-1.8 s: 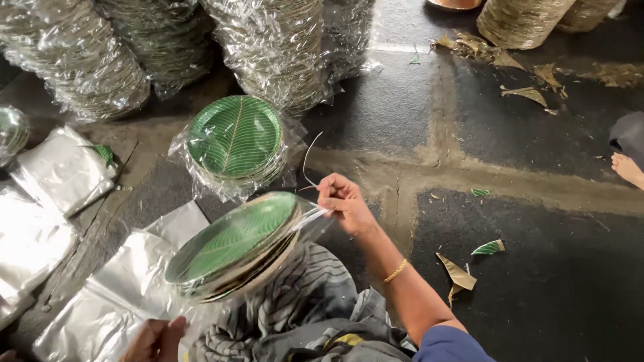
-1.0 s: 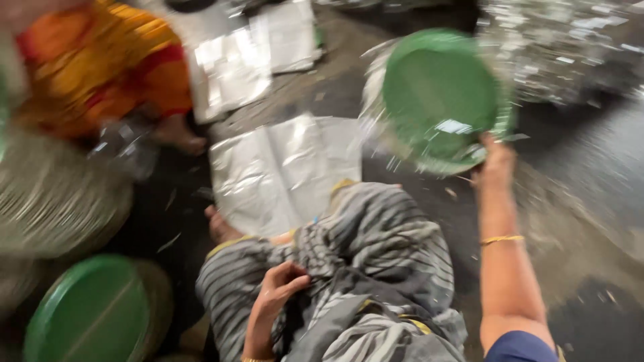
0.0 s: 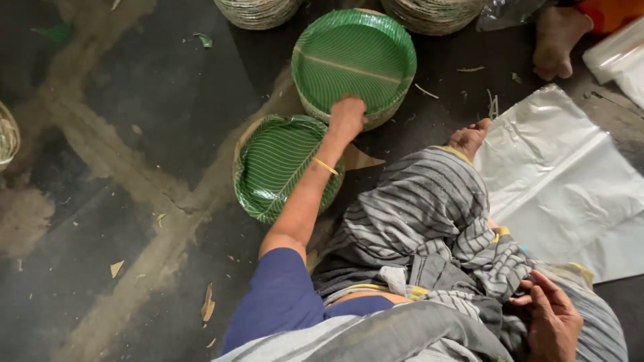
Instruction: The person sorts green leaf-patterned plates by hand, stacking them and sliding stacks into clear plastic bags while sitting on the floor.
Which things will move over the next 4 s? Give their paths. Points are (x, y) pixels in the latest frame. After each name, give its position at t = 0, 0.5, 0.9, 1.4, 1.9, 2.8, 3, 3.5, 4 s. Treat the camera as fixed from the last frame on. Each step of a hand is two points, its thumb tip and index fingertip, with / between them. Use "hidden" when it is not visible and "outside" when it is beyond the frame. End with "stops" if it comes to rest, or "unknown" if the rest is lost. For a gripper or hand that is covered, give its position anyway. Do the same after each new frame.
stack of green leaf-patterned plates: (354, 62) (488, 72) (543, 72) (365, 79) (464, 149) (536, 202) (535, 257) (532, 226) (506, 224)
crumpled dark green plates: (285, 168) (285, 168) (285, 168) (285, 168) (285, 168) (285, 168) (285, 168) (285, 168) (283, 153)
left hand: (363, 119)/(361, 114) (440, 154)/(458, 145) (437, 112)/(447, 91) (377, 136)/(377, 134) (408, 138)/(398, 122) (391, 189)/(442, 172) (443, 224)/(454, 210) (349, 193)/(346, 175) (320, 179)/(319, 174)
right hand: (537, 289)/(535, 278) (560, 284)/(576, 249) (560, 301)/(581, 286) (522, 285)/(530, 270) (512, 239)/(522, 210) (555, 267)/(553, 274) (577, 261)/(583, 251) (572, 286)/(556, 274) (545, 283)/(568, 256)

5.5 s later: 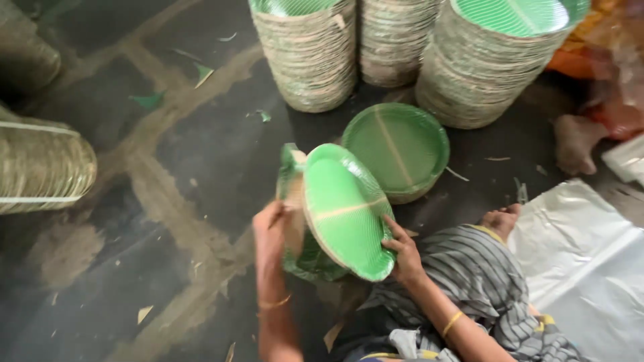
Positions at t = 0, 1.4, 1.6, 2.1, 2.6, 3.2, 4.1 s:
stack of green leaf-patterned plates: (347, 211) (454, 274) (454, 268) (478, 258) (466, 267) (466, 275) (441, 252)
crumpled dark green plates: (295, 209) (501, 293) (501, 290) (523, 270) (500, 277) (489, 288) (462, 255)
left hand: (288, 216)/(293, 215) (502, 312)/(499, 260) (498, 302)/(492, 252) (514, 298)/(506, 243) (510, 294)/(499, 243) (502, 318)/(503, 262) (482, 286)/(469, 229)
right hand: (387, 245)/(386, 217) (490, 321)/(564, 301) (502, 322)/(558, 309) (529, 309)/(567, 308) (528, 303)/(540, 316) (523, 294)/(533, 293) (510, 282)/(510, 282)

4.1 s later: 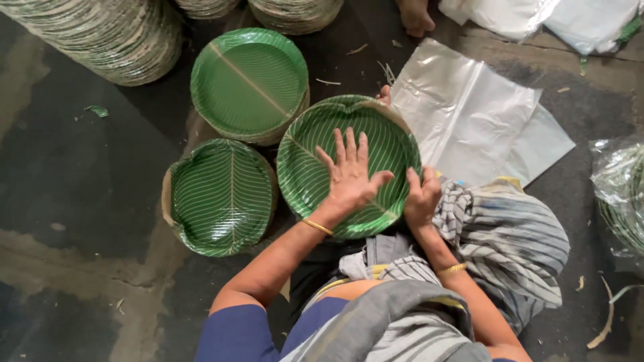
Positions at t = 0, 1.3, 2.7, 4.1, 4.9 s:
stack of green leaf-patterned plates: (349, 167) (384, 177) (471, 197) (471, 201) (479, 224)
crumpled dark green plates: (349, 167) (384, 177) (471, 197) (471, 201) (479, 224)
small bunch of green leaf-patterned plates: (250, 82) (250, 82) (253, 76) (250, 72) (485, 113)
left hand: (392, 181)/(364, 134) (402, 208)/(390, 153) (259, 105)/(261, 102) (268, 127)/(269, 119) (425, 191)/(434, 179)
right hand: (412, 168)/(413, 167) (438, 157)/(445, 145) (501, 239)/(503, 225) (498, 242)/(507, 224) (495, 234)/(510, 210)

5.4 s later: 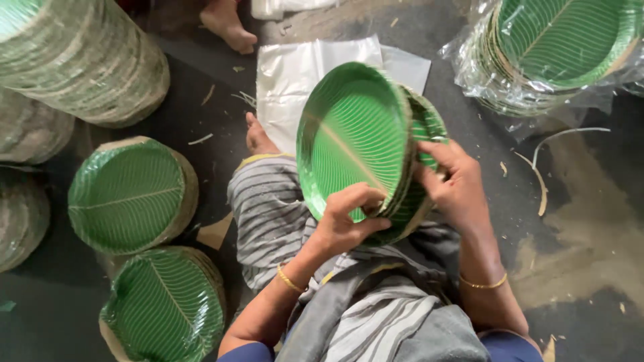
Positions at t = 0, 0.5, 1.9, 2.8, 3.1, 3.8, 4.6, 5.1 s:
stack of green leaf-patterned plates: (423, 166) (366, 175) (413, 164) (485, 159) (489, 172) (472, 172) (484, 154) (483, 151)
crumpled dark green plates: (423, 166) (370, 170) (407, 164) hidden hidden hidden hidden hidden
small bunch of green leaf-patterned plates: (354, 141) (323, 143) (326, 120) (472, 161) (479, 174) hidden hidden hidden
clear plastic bag: (297, 75) (297, 75) (297, 75) (297, 75) (297, 75) (297, 75) (330, 93) (329, 95)
left hand: (386, 225)/(384, 201) (345, 206)/(329, 201) (332, 169)/(323, 156) (415, 226)/(418, 221) (424, 237)/(426, 232) (471, 216)/(485, 171) (380, 124)/(375, 116) (362, 103)/(363, 106)
right hand: (421, 169)/(418, 143) (354, 182)/(369, 146) (444, 193)/(445, 135) (478, 228)/(503, 214) (509, 216)/(512, 206) (556, 203)/(574, 190) (423, 167)/(457, 131) (420, 166)/(453, 130)

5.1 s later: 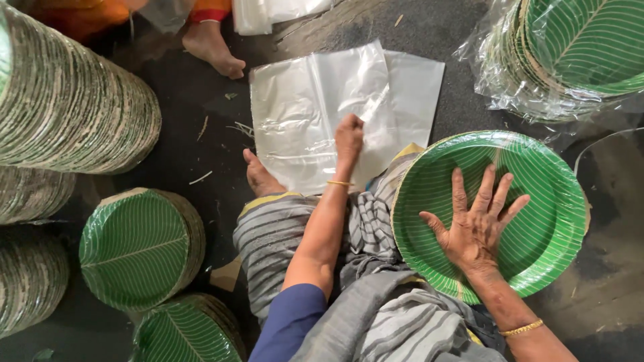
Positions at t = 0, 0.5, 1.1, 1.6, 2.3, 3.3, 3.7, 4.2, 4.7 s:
stack of green leaf-patterned plates: (490, 216) (502, 265) (507, 340) stops
clear plastic bag: (322, 116) (334, 145) (478, 231) (480, 228) (452, 231) (401, 261) (430, 310) (455, 216) (488, 161)
left hand: (357, 123)/(359, 126) (351, 131)/(353, 135) (463, 263)/(448, 252) (458, 262)/(448, 253) (439, 266)/(428, 259) (333, 193)/(333, 190) (390, 232)/(390, 209) (345, 212)/(363, 194) (339, 133)/(367, 102)
right hand: (421, 214)/(456, 169) (424, 220)/(456, 176) (510, 235)/(496, 234) (495, 235)/(492, 236) (482, 229)/(478, 233) (467, 260)/(506, 240) (475, 289)/(489, 262) (516, 223)/(508, 192) (555, 191)/outside

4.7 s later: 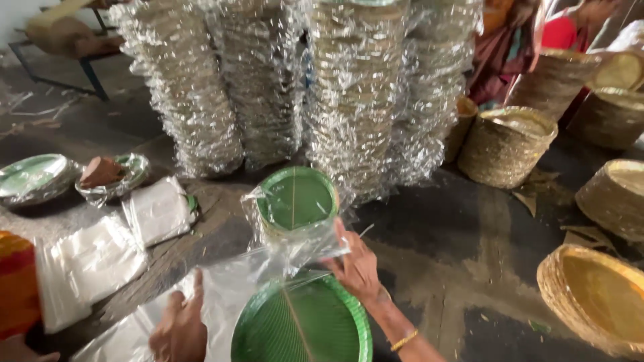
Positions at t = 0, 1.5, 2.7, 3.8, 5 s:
stack of green leaf-patterned plates: (302, 324) (302, 324) (330, 291) hidden hidden
clear plastic bag: (272, 266) (301, 282) (333, 299) hidden hidden
left hand: (190, 313)/(202, 280) (262, 325)/(243, 339) outside outside outside
right hand: (321, 266)/(333, 222) (356, 280)/(341, 259) (377, 306)/(379, 286) (289, 314)/(286, 315) unknown

